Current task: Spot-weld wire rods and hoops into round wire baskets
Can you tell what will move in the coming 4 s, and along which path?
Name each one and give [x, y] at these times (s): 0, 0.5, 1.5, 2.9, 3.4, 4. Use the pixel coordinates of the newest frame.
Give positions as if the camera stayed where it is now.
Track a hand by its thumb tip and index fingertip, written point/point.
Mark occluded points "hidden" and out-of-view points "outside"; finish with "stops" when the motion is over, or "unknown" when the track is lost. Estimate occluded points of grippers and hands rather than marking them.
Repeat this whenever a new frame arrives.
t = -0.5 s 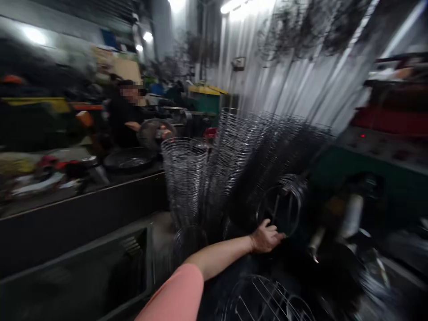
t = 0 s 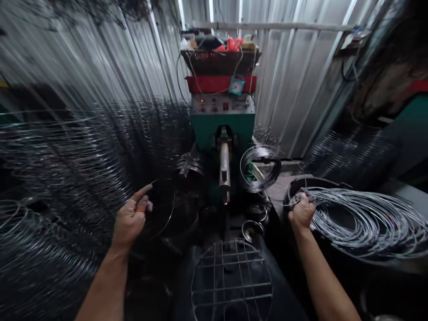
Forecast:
round wire basket: [231, 284] [231, 284] [228, 282] [239, 291] [229, 281] [230, 280]
smaller wire hoop: [156, 209] [229, 275] [229, 283] [239, 292] hidden hidden
bunch of short wire rods: [300, 199] [270, 255] [272, 269] [294, 271] [274, 263] [271, 263]
left hand: [149, 196]/[150, 186] [184, 265]/[188, 263] [193, 283]/[195, 265] [178, 266]/[174, 279] [195, 263]/[191, 249] [197, 272]/[197, 256]
right hand: [302, 188]/[300, 189] [264, 257]/[262, 255] [263, 268]/[259, 257] [276, 258]/[268, 242] [265, 257]/[261, 247] [262, 260]/[259, 251]

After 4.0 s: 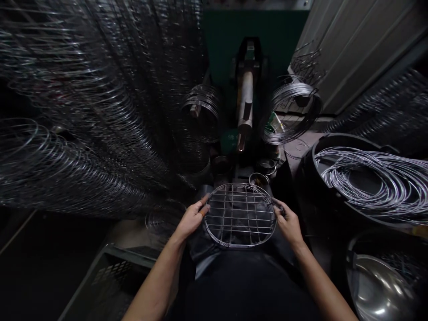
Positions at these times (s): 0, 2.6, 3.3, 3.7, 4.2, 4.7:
round wire basket: [240, 215] hidden [235, 182] [235, 176] [236, 171] [238, 163]
bunch of short wire rods: [281, 210] hidden [252, 188] [244, 181] [244, 175] [244, 165]
right hand: [273, 206]/[270, 199] [264, 235]/[262, 227] [247, 193]/[243, 194] [243, 185]/[237, 178] [243, 177]/[236, 175] [243, 167]/[238, 165]

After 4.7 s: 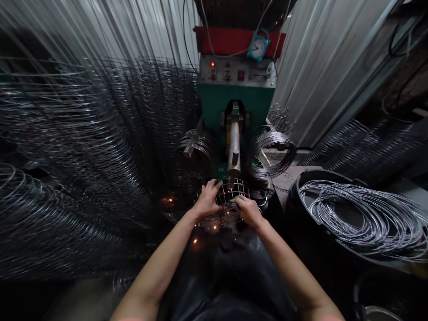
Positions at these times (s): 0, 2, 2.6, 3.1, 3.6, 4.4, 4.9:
round wire basket: [227, 202] [224, 215] [236, 221] [233, 213] [231, 205] [229, 193] [226, 192]
bunch of short wire rods: [234, 203] hidden [241, 225] [236, 225] [235, 209] [250, 222] [269, 233]
left hand: [224, 208]/[223, 183] [211, 233]/[202, 199] [229, 236]/[227, 204] [226, 227]/[225, 198] [224, 214]/[223, 188] [224, 198]/[218, 176] [214, 209]/[201, 178]
right hand: [232, 205]/[228, 203] [252, 240]/[252, 236] [239, 226]/[235, 226] [239, 227]/[231, 223] [235, 212]/[229, 209] [248, 219]/[248, 218] [267, 226]/[266, 224]

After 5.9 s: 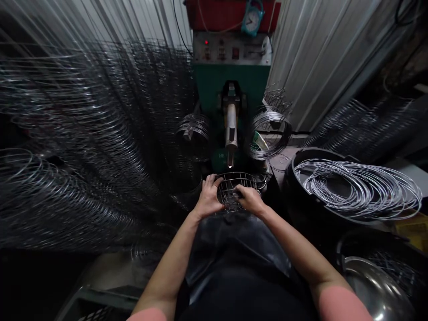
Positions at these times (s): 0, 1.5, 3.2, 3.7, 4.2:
round wire basket: [231, 191] [229, 174] [219, 179] [223, 189] [231, 192]
bunch of short wire rods: [237, 194] [235, 176] [270, 210] [272, 212] [245, 208]
left hand: [227, 205]/[222, 179] [225, 182]/[220, 162] [212, 188]/[200, 173] [214, 198]/[203, 179] [226, 205]/[224, 179]
right hand: [236, 195]/[232, 192] [234, 176]/[232, 172] [268, 206]/[268, 205] [267, 210]/[266, 208] [248, 213]/[243, 214]

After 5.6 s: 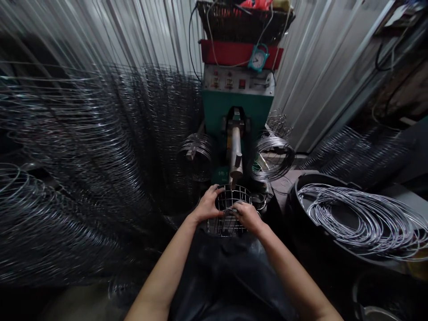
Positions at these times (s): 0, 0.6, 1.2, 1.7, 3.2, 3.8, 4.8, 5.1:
round wire basket: [229, 210] [231, 204] [228, 195] [226, 195] [227, 215] [227, 209] [226, 192] [220, 193]
bunch of short wire rods: [233, 211] [241, 205] [262, 250] [275, 239] [237, 222] [235, 210] [266, 230] [275, 237]
left hand: [225, 214]/[224, 190] [227, 205]/[225, 183] [227, 196]/[223, 175] [217, 209]/[206, 185] [224, 226]/[225, 198] [223, 214]/[224, 189] [219, 205]/[212, 178] [212, 209]/[199, 188]
right hand: [231, 212]/[228, 212] [237, 205]/[236, 200] [260, 248]/[258, 244] [274, 229]/[273, 228] [237, 224]/[231, 221] [235, 211]/[230, 209] unknown

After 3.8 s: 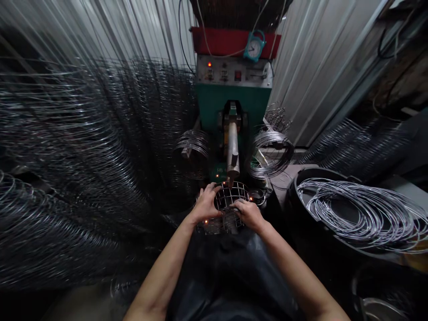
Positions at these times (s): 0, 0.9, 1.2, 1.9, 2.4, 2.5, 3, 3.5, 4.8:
round wire basket: [226, 206] [224, 189] [218, 190] [229, 219] [233, 217] [233, 216] [231, 212] [230, 206] [229, 191]
bunch of short wire rods: [234, 207] [265, 226] [275, 232] [242, 231] [237, 224] [237, 223] [236, 219] [236, 209] [272, 232]
left hand: [222, 212]/[222, 186] [218, 203]/[210, 175] [210, 206]/[196, 185] [222, 229]/[221, 203] [224, 228]/[225, 201] [225, 228]/[225, 200] [224, 223]/[223, 194] [225, 214]/[223, 188] [221, 196]/[214, 173]

